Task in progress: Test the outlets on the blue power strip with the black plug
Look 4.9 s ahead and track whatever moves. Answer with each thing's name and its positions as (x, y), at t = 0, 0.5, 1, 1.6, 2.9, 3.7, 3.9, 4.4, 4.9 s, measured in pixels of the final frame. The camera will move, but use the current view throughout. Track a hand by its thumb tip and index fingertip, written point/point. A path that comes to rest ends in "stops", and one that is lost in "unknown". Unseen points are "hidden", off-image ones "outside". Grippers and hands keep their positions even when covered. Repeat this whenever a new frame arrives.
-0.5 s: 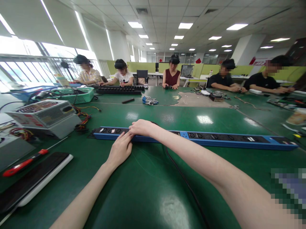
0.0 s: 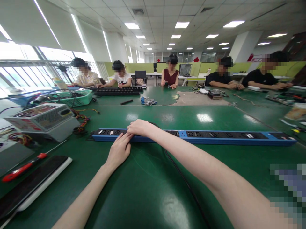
black plug with power cord: (136, 131) (137, 131) (143, 117) (168, 127) (161, 131) (162, 130) (163, 130) (199, 125) (190, 129)
left hand: (130, 144)/(136, 133) (130, 143)/(136, 134) (130, 143)/(137, 133) (132, 143)/(138, 133) (155, 143)/(161, 131) (155, 143)/(161, 131) (156, 143)/(162, 130) stops
right hand: (133, 133)/(133, 133) (134, 133)/(133, 133) (145, 113)/(142, 115) (168, 126)/(168, 125) (158, 130)/(161, 129) (159, 129)/(162, 130) (161, 129)/(164, 128) (199, 121)/(201, 122) (188, 129)/(190, 129)

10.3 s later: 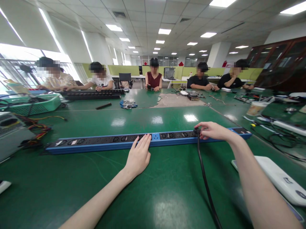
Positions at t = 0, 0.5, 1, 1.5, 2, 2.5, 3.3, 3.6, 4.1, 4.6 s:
black plug with power cord: (197, 130) (200, 125) (196, 127) (193, 129) (193, 131) (192, 131) (193, 130) (205, 121) (210, 130) (215, 128)
right hand: (200, 132)/(195, 129) (194, 125)/(202, 125) unknown

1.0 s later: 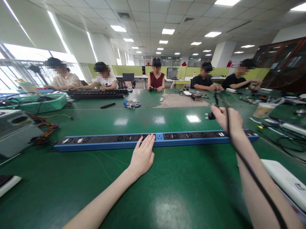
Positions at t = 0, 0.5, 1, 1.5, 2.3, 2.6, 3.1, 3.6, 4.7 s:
black plug with power cord: (201, 128) (198, 130) (197, 132) (197, 131) (197, 131) (210, 122) (215, 131) (221, 130) (213, 131)

